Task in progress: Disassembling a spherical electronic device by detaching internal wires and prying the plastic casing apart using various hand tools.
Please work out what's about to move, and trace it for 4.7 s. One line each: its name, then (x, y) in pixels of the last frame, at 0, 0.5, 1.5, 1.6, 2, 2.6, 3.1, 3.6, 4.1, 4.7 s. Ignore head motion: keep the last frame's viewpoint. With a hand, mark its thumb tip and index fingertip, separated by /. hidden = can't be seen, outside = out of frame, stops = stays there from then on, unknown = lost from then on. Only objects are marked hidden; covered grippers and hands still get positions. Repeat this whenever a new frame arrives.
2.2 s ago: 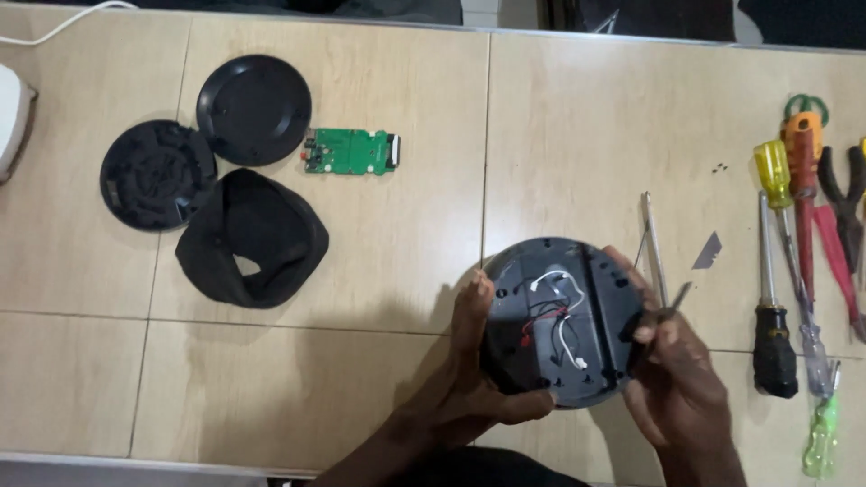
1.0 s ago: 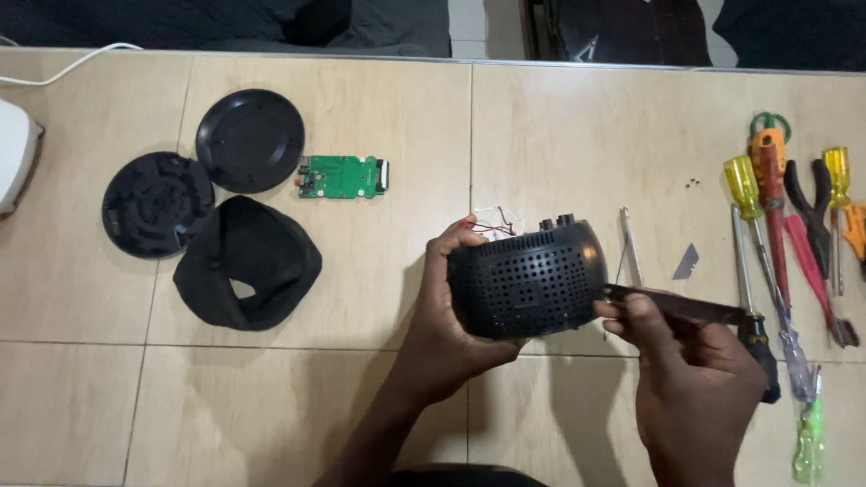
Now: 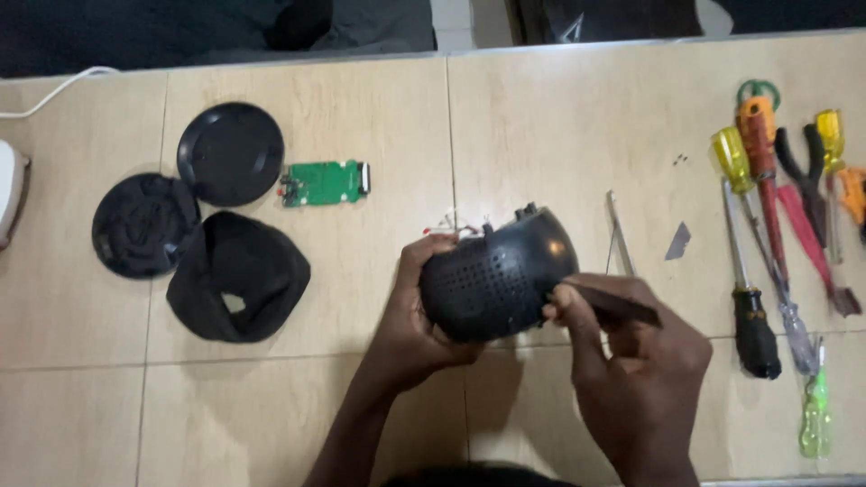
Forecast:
black spherical plastic casing: (497, 279) (495, 285) (499, 271) (502, 270) (500, 267) (502, 267) (504, 272) (510, 271) (526, 253) (523, 237)
flat metal pry blade: (608, 303) (600, 288) (597, 298) (600, 298) (614, 271) (613, 288) (624, 293) (641, 286) (673, 254) (680, 241)
left hand: (481, 341)/(453, 247) (481, 348)/(454, 261) (493, 343)/(454, 247) (495, 344)/(457, 247) (494, 335)/(452, 243) (491, 342)/(452, 241) (494, 339)/(456, 251) (504, 332)/(476, 243) (523, 319)/(493, 214) (519, 309)/(476, 197)
right hand: (565, 288)/(561, 291) (553, 297)/(559, 315) (550, 282)/(559, 275) (554, 277)/(562, 276) (558, 268)/(561, 268) (563, 285)/(567, 280) (569, 289)/(575, 283) (585, 283)/(600, 280) (623, 245)/(625, 257) (631, 228)/(630, 248)

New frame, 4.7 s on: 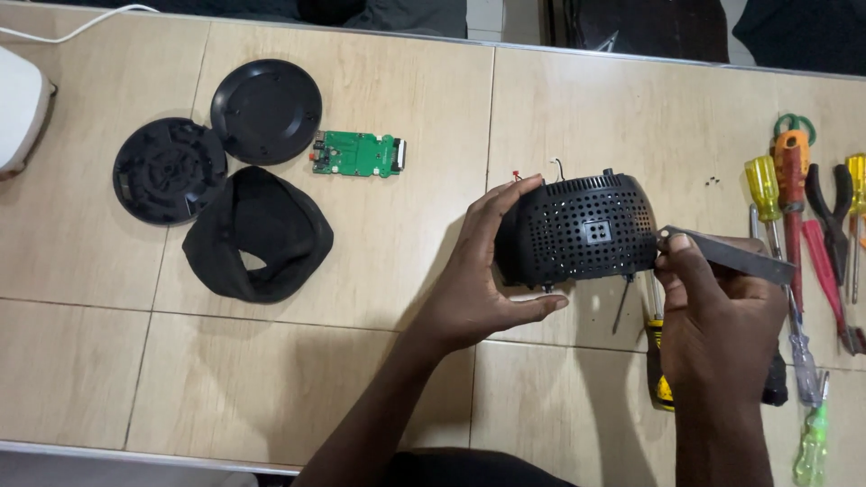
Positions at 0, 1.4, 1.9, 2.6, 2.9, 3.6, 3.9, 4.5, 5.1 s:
black spherical plastic casing: (578, 230) (576, 282) (582, 284) (582, 289) (576, 299) (572, 301) (574, 303) (587, 298) (593, 289)
flat metal pry blade: (728, 256) (746, 295) (763, 301) (803, 301) (809, 303) (789, 292) (773, 279) (734, 266) (729, 265)
left hand: (562, 301)/(536, 184) (526, 250)/(521, 234) (523, 254)/(527, 231) (496, 230)/(491, 302) (489, 226)/(510, 274) (482, 230)/(489, 332) (483, 231)/(489, 343) (522, 243)/(518, 309) (530, 242)/(525, 325)
right hand: (678, 237)/(675, 257) (680, 279)/(647, 252) (685, 282)/(657, 253) (707, 281)/(667, 254) (715, 282)/(675, 256) (697, 283)/(658, 258) (695, 281)/(656, 258) (690, 265)/(662, 260) (694, 259)/(660, 257)

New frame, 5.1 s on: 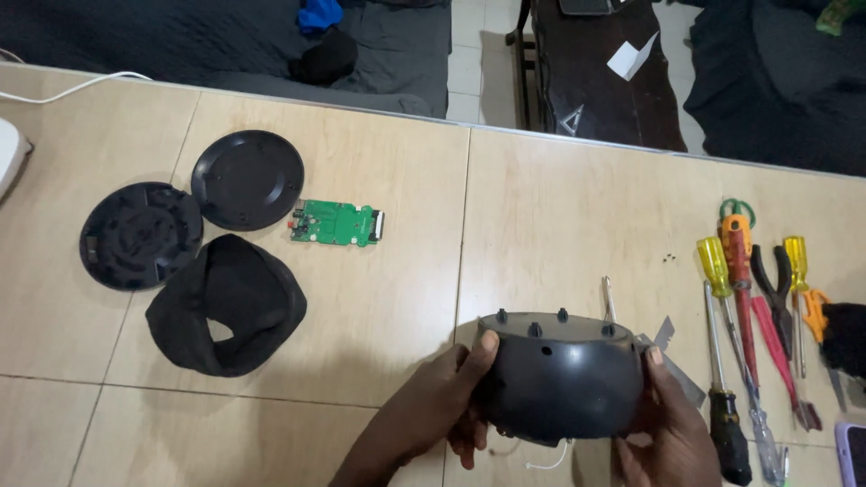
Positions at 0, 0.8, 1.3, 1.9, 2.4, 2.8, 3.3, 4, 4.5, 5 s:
black spherical plastic casing: (559, 376) (568, 362) (565, 355) (565, 367) (541, 401) (539, 383) (556, 378) (525, 388) (544, 407) (543, 387)
flat metal pry blade: (677, 377) (680, 360) (675, 348) (673, 358) (608, 367) (571, 347) stops
black-handled screwdriver: (724, 410) (724, 410) (724, 410) (724, 410) (724, 410) (724, 410) (720, 406) (692, 470) outside (745, 444)
left hand: (498, 333)/(493, 415) (510, 322)/(510, 379) (507, 318)/(508, 379) (525, 417)/(503, 310) (536, 480)/(520, 349) (536, 441)/(538, 329) (540, 438)/(554, 314) (520, 435)/(543, 332) (530, 447)/(573, 354) (544, 433)/(552, 330)
right hand: (652, 347)/(622, 341) (655, 330)/(630, 331) (648, 320)/(624, 319) (648, 335)/(622, 321) (585, 349)/(564, 369) (565, 367)/(560, 410) (706, 429)/(742, 412) outside/(692, 449) outside/(661, 455) (751, 469)/(758, 427)

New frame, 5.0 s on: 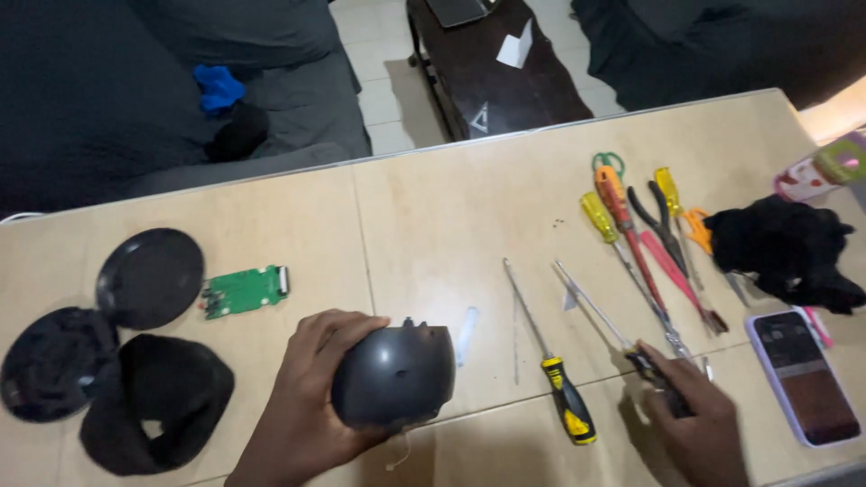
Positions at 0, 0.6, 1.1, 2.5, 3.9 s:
black spherical plastic casing: (394, 376) (392, 374) (387, 378) (404, 403) (396, 402)
black-handled screwdriver: (643, 364) (608, 355) stops
small green tester screwdriver: (709, 419) (709, 419) (718, 419) (503, 414) (443, 403)
left hand: (409, 417)/(386, 324) (414, 416)/(369, 321) (327, 431)/(351, 336) (403, 452)/(411, 351) (398, 439)/(408, 351)
right hand: (644, 385)/(640, 346) (630, 362)/(635, 347) (707, 425)/(733, 415) (512, 430)/(492, 396) (462, 433)/(452, 411)

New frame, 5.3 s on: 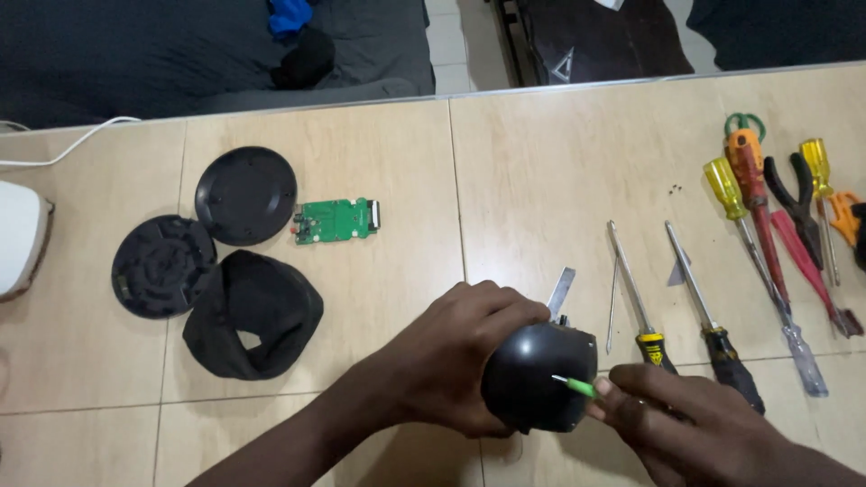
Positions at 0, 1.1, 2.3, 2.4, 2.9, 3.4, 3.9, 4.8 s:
black spherical plastic casing: (539, 376) (523, 369) (527, 361) (525, 361) (524, 357) (528, 354) (546, 359) (554, 341)
small green tester screwdriver: (586, 390) (573, 372) (605, 375) (609, 370) (587, 367) (609, 363) (624, 361) (638, 344)
left hand: (512, 415)/(548, 328) (508, 421)/(545, 319) (503, 410)/(545, 308) (504, 414)/(543, 307) (502, 414)/(539, 301) (507, 411)/(543, 302) (533, 409)/(559, 305) (547, 395)/(560, 288)
right hand: (607, 422)/(595, 385) (591, 391)/(586, 355) (599, 376)/(610, 391) (604, 371)/(583, 374) (607, 388)/(590, 356) (587, 386)/(587, 351) (606, 366)/(608, 360) (630, 362)/(619, 357)

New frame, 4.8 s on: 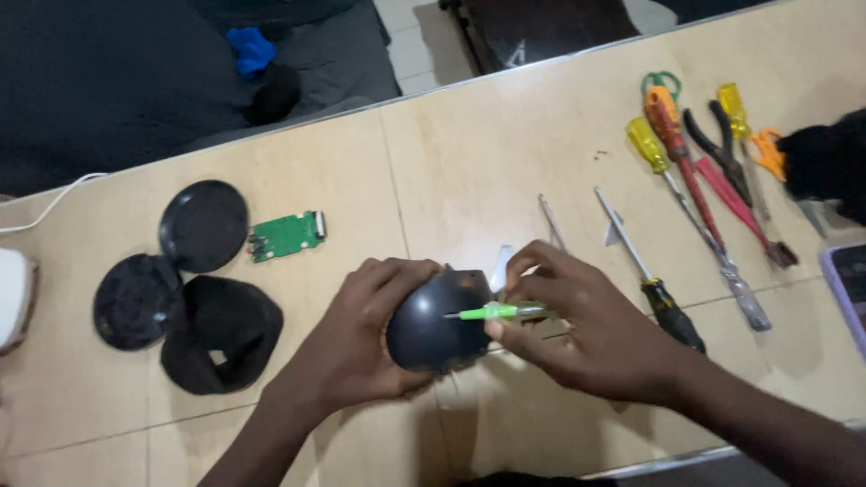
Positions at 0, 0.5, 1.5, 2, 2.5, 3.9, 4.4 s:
small green tester screwdriver: (506, 311) (504, 291) (508, 286) (498, 292) (498, 296) (507, 296) (501, 292)
right hand: (492, 328)/(498, 326) (496, 302)/(492, 286) (496, 300)/(501, 289) (492, 302)/(509, 296) (496, 295)/(514, 301) (491, 325)/(498, 294) (488, 309)/(500, 297)

